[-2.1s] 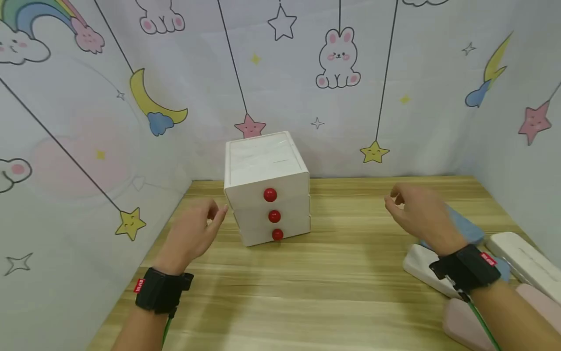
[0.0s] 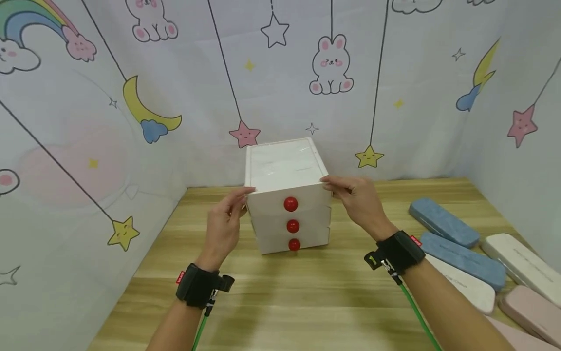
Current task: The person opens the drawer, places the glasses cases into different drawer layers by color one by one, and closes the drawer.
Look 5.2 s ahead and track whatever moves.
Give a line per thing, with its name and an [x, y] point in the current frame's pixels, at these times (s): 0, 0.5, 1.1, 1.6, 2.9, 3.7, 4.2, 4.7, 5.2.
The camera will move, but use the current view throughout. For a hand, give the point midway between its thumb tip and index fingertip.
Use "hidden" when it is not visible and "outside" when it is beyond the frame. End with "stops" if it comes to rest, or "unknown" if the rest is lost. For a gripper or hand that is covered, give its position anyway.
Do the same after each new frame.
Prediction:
white drawer cabinet with red knobs: [288, 198] [312, 199] [336, 200] stops
white drawer with red knob: [294, 241] [314, 244] [335, 247] [339, 247] [342, 245] stops
left hand: [246, 194] [270, 194] [294, 195] [296, 191] [335, 214] [333, 256] [333, 252] stops
right hand: [319, 184] [345, 188] [373, 192] [377, 191] [376, 190] [375, 218] [366, 238] stops

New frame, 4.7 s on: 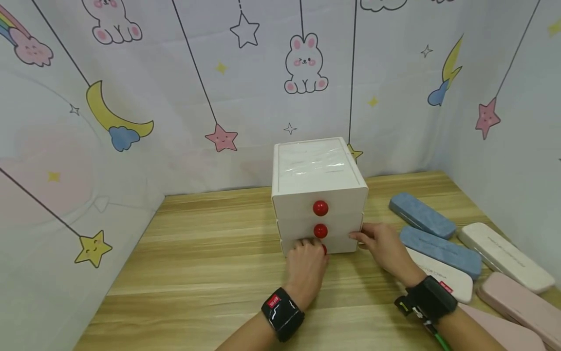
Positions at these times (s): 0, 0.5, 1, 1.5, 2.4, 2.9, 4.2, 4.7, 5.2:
white drawer with red knob: [325, 244] [327, 245] [328, 244] [331, 245] [324, 248] [321, 251] [321, 251] [322, 252] [322, 257]
left hand: [316, 250] [314, 249] [320, 257] [314, 255] [315, 261] [288, 247] [298, 248] [298, 251] [298, 262]

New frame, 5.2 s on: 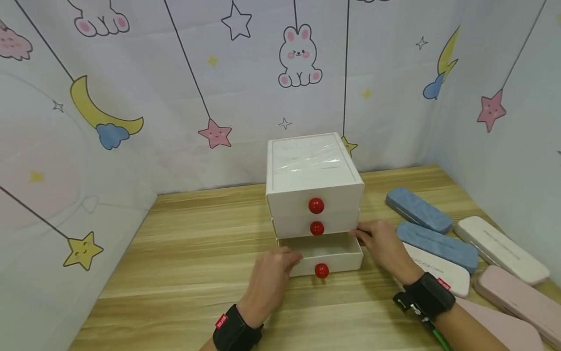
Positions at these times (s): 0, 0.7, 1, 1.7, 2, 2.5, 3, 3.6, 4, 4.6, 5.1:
white drawer with red knob: [319, 254] [321, 259] [322, 263] [326, 271] [326, 275] stops
pink glasses case: [495, 324] [495, 324] [495, 324] [495, 324] [495, 324] [495, 324] [495, 324] [495, 324] [475, 320] [474, 321] [464, 314]
left hand: [295, 260] [297, 270] [297, 275] [300, 295] [300, 301] [302, 307] [295, 307] [282, 291] [285, 291] stops
right hand: [344, 233] [344, 233] [344, 232] [345, 233] [344, 231] [344, 230] [349, 227] [401, 269] [441, 314] [445, 316] [436, 315]

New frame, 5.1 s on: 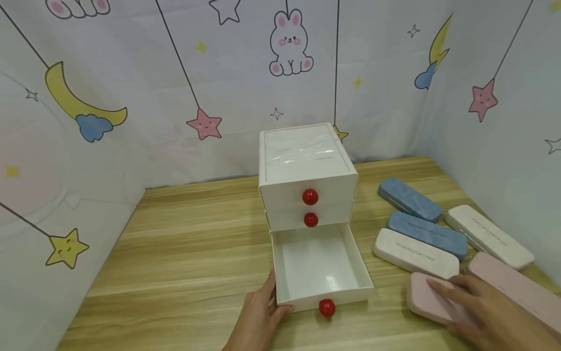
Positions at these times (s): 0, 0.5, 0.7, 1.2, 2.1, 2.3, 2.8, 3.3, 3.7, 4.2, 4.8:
pink glasses case: [459, 303] [441, 285] [423, 276] [377, 253] [324, 252] [322, 252] [319, 250] [319, 251] [318, 251] [313, 252] [312, 249]
left hand: [281, 284] [282, 282] [283, 287] [284, 304] [283, 305] stops
right hand: [428, 304] [408, 284] [396, 275] [358, 257] [307, 258] [306, 257] [303, 257] [307, 260] [304, 258] [298, 261] [295, 257]

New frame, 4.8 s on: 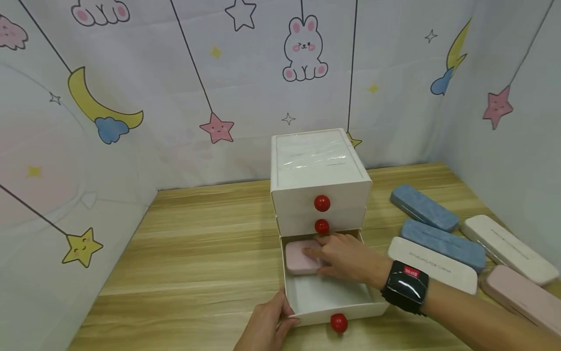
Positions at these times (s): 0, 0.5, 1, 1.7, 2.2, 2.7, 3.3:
right hand: [305, 263] [306, 259] [308, 256] [308, 256] [318, 254] [335, 255] [373, 259]

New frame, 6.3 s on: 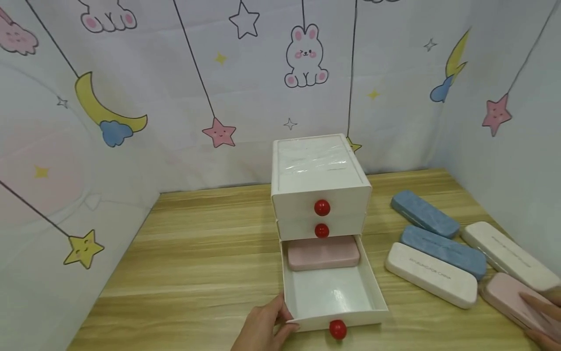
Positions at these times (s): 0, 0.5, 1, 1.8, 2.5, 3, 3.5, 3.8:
pink glasses case: hidden hidden [506, 292] [449, 274] [419, 268] [392, 267] [368, 267] [355, 268]

